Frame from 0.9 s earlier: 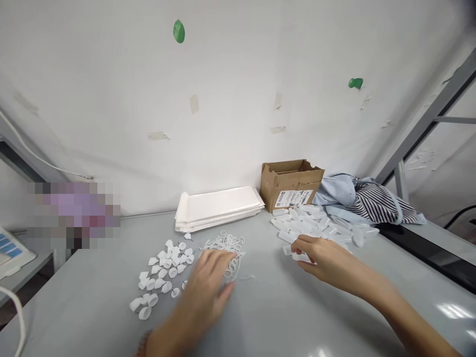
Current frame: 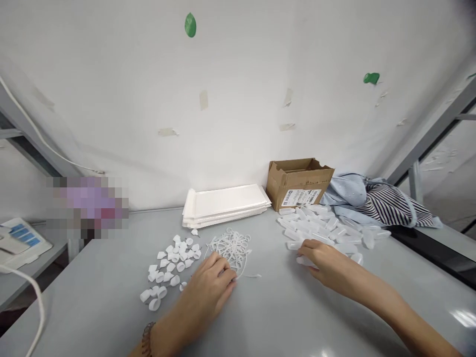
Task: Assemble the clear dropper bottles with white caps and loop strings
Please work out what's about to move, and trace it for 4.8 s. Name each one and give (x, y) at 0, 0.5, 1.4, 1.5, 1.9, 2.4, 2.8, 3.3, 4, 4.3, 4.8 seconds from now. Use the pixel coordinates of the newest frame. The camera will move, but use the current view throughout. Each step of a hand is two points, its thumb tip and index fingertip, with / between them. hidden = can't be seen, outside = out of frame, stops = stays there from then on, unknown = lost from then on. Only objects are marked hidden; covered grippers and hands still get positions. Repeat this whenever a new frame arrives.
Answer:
clear dropper bottle: (307, 261) (288, 275) (263, 290) (266, 291) (262, 293) (262, 306) (262, 302) (259, 296) (263, 294) (268, 288) (259, 282)
white loop string: hidden (239, 271) (245, 274) (247, 276) (247, 276) (263, 273) (261, 268) (263, 264) (267, 265) (269, 260) (268, 258)
pile of white caps: (171, 268) (171, 268) (171, 268) (171, 268) (171, 268) (171, 268) (171, 268) (185, 251) (181, 242) stops
pile of white loop strings: (230, 249) (230, 249) (230, 249) (230, 249) (230, 249) (230, 249) (230, 249) (230, 249) (235, 249) (239, 239) (232, 241)
left hand: (231, 278)/(235, 286) (238, 277)/(239, 284) (246, 294)/(249, 287) (247, 297)/(252, 287) (250, 296)/(254, 294) (244, 297)/(259, 290) (230, 293)/(245, 283) (197, 257)/(194, 234) (246, 276)/(242, 238) (249, 248)/(246, 226) (263, 303)/(255, 267)
right hand: (306, 261)/(302, 267) (283, 278)/(273, 270) (260, 308)/(253, 278) (262, 310)/(254, 282) (250, 315)/(257, 285) (259, 300)/(243, 309) (258, 294)/(245, 296) (258, 291)/(247, 290) (262, 293)/(250, 290) (265, 287)/(252, 283) (260, 275)/(250, 274)

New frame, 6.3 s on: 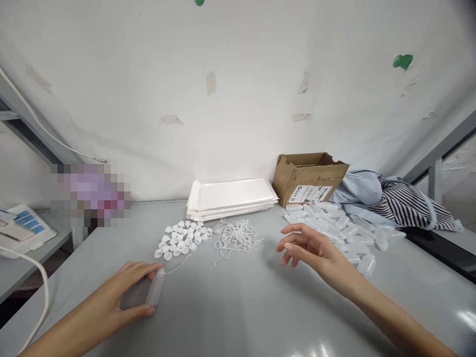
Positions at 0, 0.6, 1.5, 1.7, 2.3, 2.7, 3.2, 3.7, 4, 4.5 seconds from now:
clear dropper bottle: (310, 245) (310, 245) (287, 263) (282, 269) (280, 274) (280, 275) (279, 276) stops
white loop string: hidden hidden hidden (226, 251) (216, 242) (214, 239) (214, 238) (235, 235) (237, 248) (252, 253)
left hand: (149, 301)/(163, 271) (205, 258)/(208, 247) (224, 254)/(227, 260) (222, 253)/(224, 264) (217, 236)/(218, 247) (214, 231)/(215, 242) (211, 231)/(217, 235) (221, 257)/(233, 259) (222, 261)/(232, 263) (238, 272)/(249, 278)
right hand: (285, 240)/(282, 234) (317, 243)/(307, 239) (285, 265)/(278, 262) (279, 272)/(271, 267) (277, 277)/(269, 274) (277, 278)/(269, 274) (277, 279)/(268, 275) (276, 281)/(268, 275) (276, 280)/(267, 273) (274, 288)/(267, 273)

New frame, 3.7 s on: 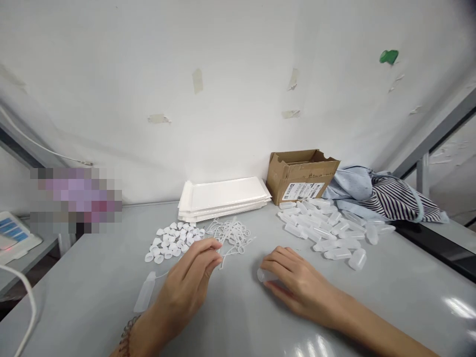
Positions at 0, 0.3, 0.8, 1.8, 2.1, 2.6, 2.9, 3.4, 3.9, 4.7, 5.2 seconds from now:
clear dropper bottle: (269, 276) (268, 275) (266, 278) (261, 280) (260, 286) (262, 299) (262, 291) (261, 293) (208, 290) (153, 290) (154, 291)
white loop string: (225, 236) (226, 249) (241, 253) (253, 261) (254, 264) (267, 273) (268, 265) (270, 266) (223, 264) (179, 270) (177, 270)
left hand: (211, 259)/(222, 260) (211, 263)/(222, 265) (228, 273)/(238, 278) (247, 285)/(251, 281) (247, 290)/(255, 283) (249, 294)/(261, 284) (255, 299)/(264, 270) (268, 303)/(258, 271) (205, 303)/(213, 269) (150, 304)/(166, 278) (148, 306)/(164, 274)
right hand: (268, 280)/(260, 275) (268, 279)/(259, 272) (265, 287)/(259, 272) (263, 271)/(264, 273) (260, 277)/(261, 280) (258, 296)/(253, 286) (260, 283)/(249, 278) (256, 278)/(250, 279) (261, 283)/(253, 273) (258, 273)/(259, 280) (258, 273)/(263, 284)

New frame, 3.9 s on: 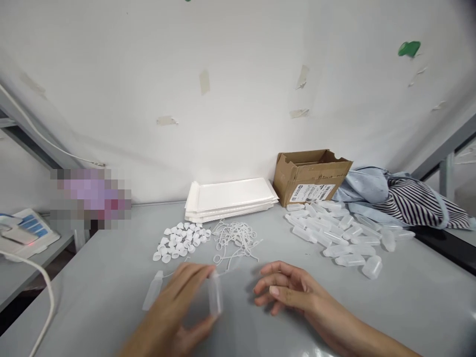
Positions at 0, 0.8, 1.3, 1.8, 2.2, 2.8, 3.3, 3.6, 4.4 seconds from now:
clear dropper bottle: (215, 294) (160, 290) stops
clear dropper bottle: (304, 235) (304, 235) (304, 235) (304, 235) (304, 235) (299, 239) (272, 270) (263, 288) (261, 294)
white loop string: (230, 268) (186, 270) (184, 270) hidden hidden hidden (183, 271) stops
white loop string: hidden (217, 262) (217, 262) (220, 260) (222, 258) (221, 258) (250, 255) (260, 262) (261, 274)
left hand: (212, 305)/(219, 272) (158, 303)/(173, 278) (156, 305)/(172, 273) (213, 260)/(219, 270) (214, 258)/(216, 272) (215, 255)/(218, 257) (236, 277)/(241, 274) (242, 286)/(250, 279) (244, 295)/(255, 286)
right hand: (269, 289)/(260, 277) (266, 278)/(266, 285) (266, 278)/(270, 290) (300, 227)/(303, 230) (311, 226)/(308, 227) (295, 239)/(286, 225) (276, 276)/(282, 270) (270, 298)/(278, 290) (263, 304)/(270, 299)

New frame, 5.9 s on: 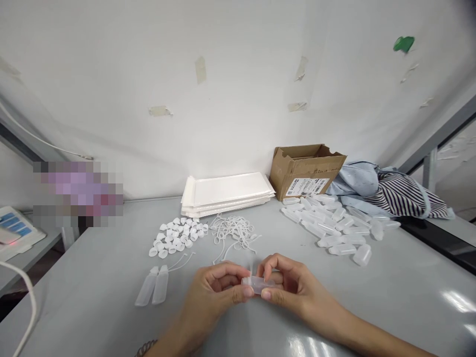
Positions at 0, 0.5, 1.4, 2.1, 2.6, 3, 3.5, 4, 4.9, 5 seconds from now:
clear dropper bottle: (259, 286) (257, 278) (260, 286) (256, 293) (230, 277) (176, 277) (170, 282) stops
white loop string: (251, 272) (256, 253) (268, 258) (272, 268) (245, 253) (195, 255) (192, 262) stops
left hand: (254, 288)/(251, 279) (248, 289)/(254, 273) (253, 301)/(259, 267) (248, 300)/(254, 270) (225, 288)/(230, 256) (176, 285)/(182, 257) (169, 291)/(181, 262) (172, 292)/(181, 255) (212, 248)/(216, 258) (211, 247)/(216, 253)
right hand: (263, 290)/(269, 285) (264, 282)/(269, 280) (259, 289)/(248, 277) (253, 298)/(251, 280) (259, 287)/(257, 268) (261, 278)/(258, 262) (261, 275)/(259, 262) (261, 274)/(259, 266) (302, 222)/(293, 217) (299, 224)/(289, 218)

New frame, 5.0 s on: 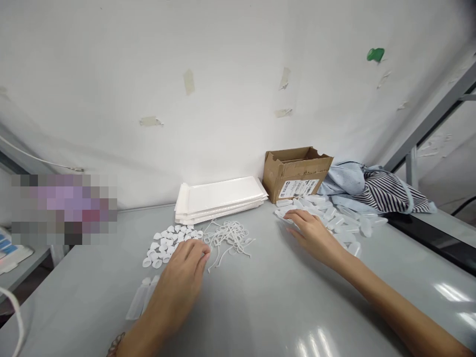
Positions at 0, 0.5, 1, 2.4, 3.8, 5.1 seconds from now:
clear dropper bottle: (285, 217) (279, 221) (250, 279) (251, 278) (251, 285) (251, 305)
white loop string: (210, 250) (208, 241) (225, 257) (238, 286) (220, 275) (239, 276)
left hand: (205, 254)/(211, 259) (203, 249)/(204, 255) (220, 268)/(221, 282) (238, 278)/(238, 267) (243, 287)/(239, 287) (242, 286)/(244, 283)
right hand: (292, 226)/(283, 220) (288, 226)/(278, 229) (257, 287)/(249, 280) (255, 283)/(253, 275) (255, 293)/(250, 282) (254, 297)/(243, 281)

